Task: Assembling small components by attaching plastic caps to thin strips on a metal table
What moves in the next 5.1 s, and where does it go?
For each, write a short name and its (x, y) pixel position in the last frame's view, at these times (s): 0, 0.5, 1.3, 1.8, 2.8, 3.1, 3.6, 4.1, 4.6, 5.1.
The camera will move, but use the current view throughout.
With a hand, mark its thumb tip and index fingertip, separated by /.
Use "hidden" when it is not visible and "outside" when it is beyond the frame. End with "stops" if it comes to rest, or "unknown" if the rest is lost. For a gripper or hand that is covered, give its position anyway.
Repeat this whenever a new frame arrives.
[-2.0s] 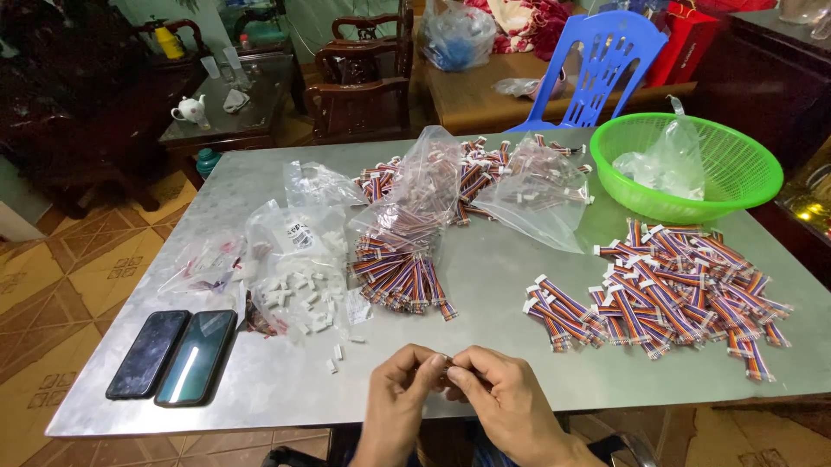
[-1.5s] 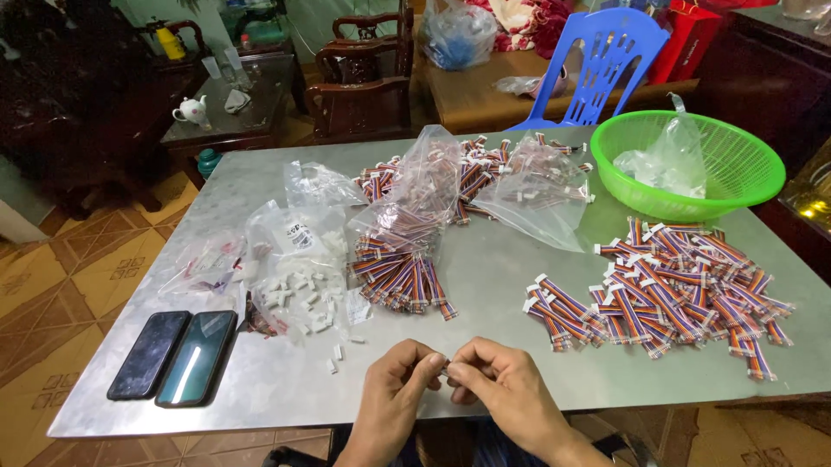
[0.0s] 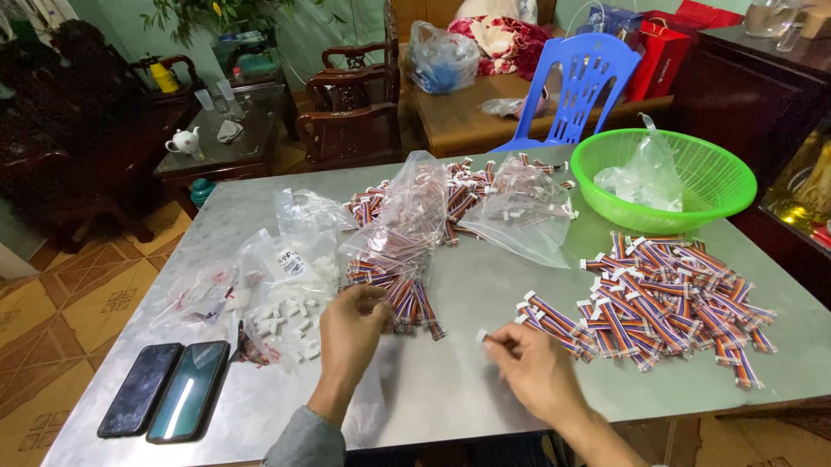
striped ribbon cable: (506, 348) (529, 346) stops
striped ribbon cable: (387, 298) (449, 341) (451, 396) (445, 417) (442, 396) (468, 368) (454, 380) stops
small white plastic cap: (482, 336) (504, 326) stops
small white plastic cap: (349, 364) (349, 364) (349, 364) (349, 364) (349, 364) (348, 362) (428, 371) (428, 373) stops
left hand: (384, 306)/(389, 295) (448, 369)/(429, 347) (438, 400)/(430, 368) (436, 389)/(434, 395) (438, 391)/(434, 375) (351, 365)/(352, 359) (425, 382)/(427, 370) (423, 372)/(432, 357) (424, 370)/(434, 363) (426, 372)/(438, 364)
right hand: (486, 346)/(488, 356) (448, 369)/(442, 373) (440, 381)/(449, 393) (430, 400)/(448, 417) (443, 390)/(441, 399) (463, 369)/(458, 377) (447, 379)/(442, 388) stops

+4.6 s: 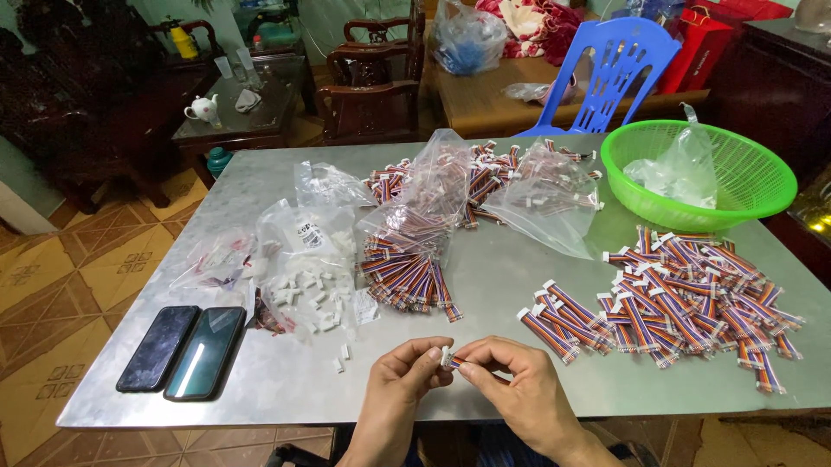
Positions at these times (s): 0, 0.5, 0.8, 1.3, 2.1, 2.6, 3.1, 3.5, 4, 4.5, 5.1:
striped ribbon cable: (473, 367) (473, 367) (468, 368) (469, 371) (474, 374) (473, 374) (469, 370) (471, 371) (471, 370) (506, 350) (506, 350)
small white plastic cap: (445, 355) (447, 359) (449, 362) (451, 367) (454, 370) (452, 366) (449, 363) (454, 365) (454, 363) (486, 342) (485, 342)
left hand: (441, 351)/(451, 345) (443, 353)/(455, 347) (445, 357)/(455, 351) (446, 360)/(455, 355) (448, 369)/(458, 360) (450, 368)/(457, 358) (446, 358)/(450, 372) (450, 362)/(455, 377) (446, 361)/(447, 375) (431, 306)/(419, 283) (378, 269)/(373, 281)
right hand: (462, 366)/(462, 376) (462, 365)/(459, 375) (463, 365)/(469, 384) (463, 368)/(469, 387) (463, 374)/(466, 386) (459, 379)/(464, 389) (460, 371)/(456, 387) (457, 373)/(461, 390) (452, 378)/(455, 385) (489, 345)/(493, 359) (486, 348)/(490, 360)

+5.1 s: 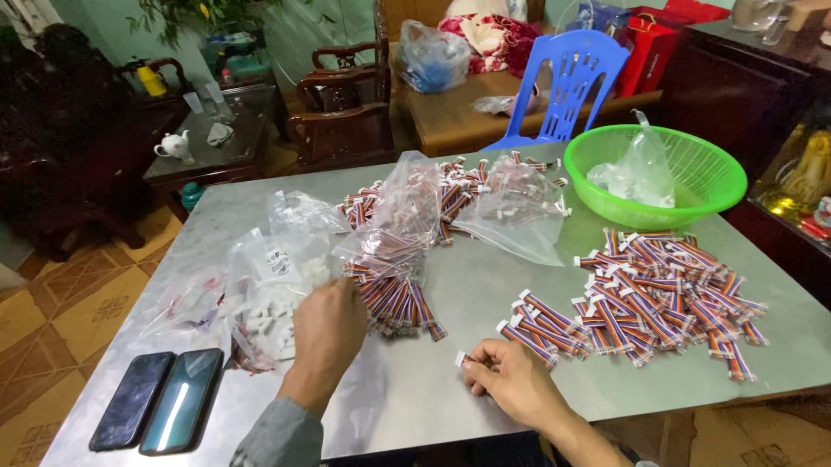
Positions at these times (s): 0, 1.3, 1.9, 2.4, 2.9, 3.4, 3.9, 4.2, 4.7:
striped ribbon cable: (356, 283) (449, 364) (443, 413) (443, 425) (435, 400) (448, 377) (448, 378) (446, 386) (451, 389)
small white plastic cap: (461, 359) (491, 333) stops
small white plastic cap: (316, 400) (316, 400) (316, 400) (316, 400) (316, 400) (348, 395) (383, 390) (402, 387) (421, 382)
left hand: (351, 296)/(347, 308) (449, 395)/(424, 343) (433, 393)/(430, 382) (436, 397)/(436, 400) (425, 388)/(421, 400) (320, 405)/(327, 393) (338, 398)/(339, 387) (400, 381)/(407, 370) (419, 377)/(426, 366)
right hand: (464, 364)/(469, 377) (435, 394)/(443, 400) (428, 395)/(446, 413) (431, 409)/(449, 423) (426, 403)/(437, 415) (445, 377)/(444, 390) (444, 379)/(450, 393) (438, 385)/(439, 397) (442, 388)/(439, 397)

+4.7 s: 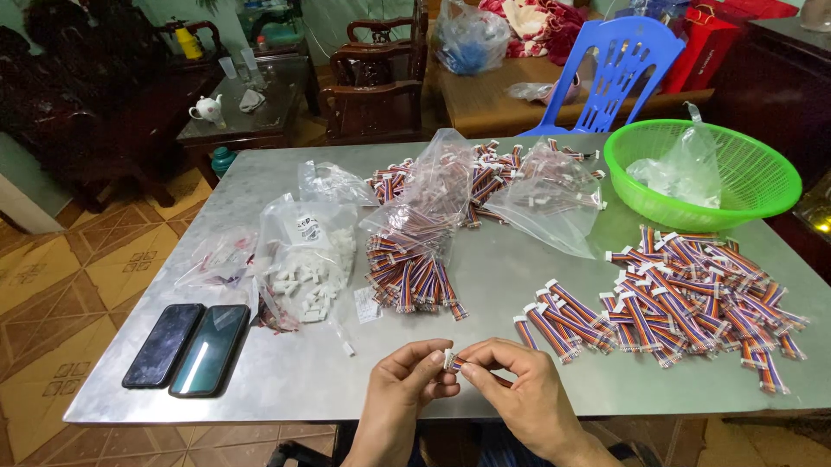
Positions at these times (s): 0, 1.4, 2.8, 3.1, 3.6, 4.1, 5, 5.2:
striped ribbon cable: (475, 370) (472, 376) (464, 377) (463, 378) (464, 373) (461, 374) (474, 364) (491, 353)
small white plastic cap: (448, 359) (450, 373) (453, 373) (450, 374) (452, 365) (451, 366) (464, 354) (476, 343)
left hand: (443, 355)/(450, 346) (445, 373)/(453, 363) (450, 371)/(457, 367) (446, 373)/(455, 364) (447, 363)/(456, 365) (447, 364)/(453, 381) (458, 358)/(460, 370) (422, 309)/(391, 293)
right hand: (466, 367)/(463, 377) (461, 374)/(461, 384) (459, 371)/(463, 385) (458, 373)/(460, 384) (461, 373)/(461, 386) (455, 372)/(458, 388) (459, 370)/(461, 381) (479, 352)/(484, 366)

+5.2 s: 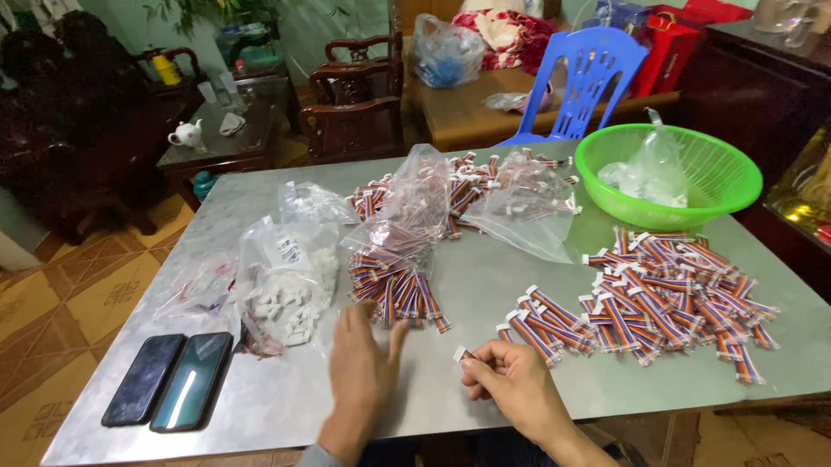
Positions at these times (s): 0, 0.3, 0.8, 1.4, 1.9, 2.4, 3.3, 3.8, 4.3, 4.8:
striped ribbon cable: (475, 362) (482, 362) (537, 328) (546, 331) stops
striped ribbon cable: hidden (390, 295) (389, 307) (453, 358) (454, 380) (451, 405) (441, 389) (463, 366) (458, 371) (462, 373)
small white plastic cap: (460, 353) (466, 354) (516, 320) stops
small white plastic cap: (335, 367) (335, 367) (335, 367) (335, 367) (335, 367) (335, 367) (335, 367) (370, 368) (408, 369) (434, 363)
left hand: (406, 322)/(375, 308) (400, 311)/(384, 308) (394, 325)/(387, 314) (451, 388)/(433, 360) (453, 405)/(434, 366) (447, 381)/(443, 386) (432, 377)/(423, 402) (340, 364)/(330, 360) (415, 377)/(413, 364) (429, 360)/(439, 348)
right hand: (464, 361)/(470, 375) (469, 361)/(476, 377) (517, 328)/(533, 333) (441, 373)/(453, 388) (443, 375)/(452, 390) (437, 394)/(452, 411) (435, 388)/(441, 403) (459, 369)/(459, 382) (452, 373)/(457, 386) (455, 374)/(451, 382)

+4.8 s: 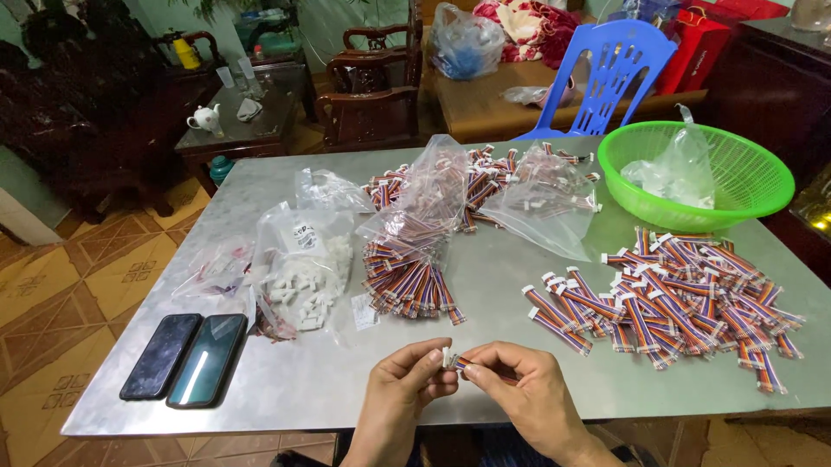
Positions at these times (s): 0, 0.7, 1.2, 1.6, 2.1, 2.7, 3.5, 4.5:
small white plastic cap: (447, 357) (451, 365) (453, 372) (454, 373) (452, 373) (449, 369) (453, 370) (472, 364)
left hand: (441, 354)/(451, 342) (447, 361)/(454, 353) (447, 368)/(455, 361) (448, 376)/(457, 361) (448, 379)/(457, 363) (445, 373)/(454, 362) (447, 366)/(451, 384) (465, 361)/(461, 376)
right hand: (467, 369)/(463, 377) (465, 373)/(463, 383) (465, 374)/(470, 394) (464, 380)/(472, 398) (461, 377)/(464, 390) (455, 381)/(458, 393) (456, 375)/(458, 393) (472, 376)/(473, 386)

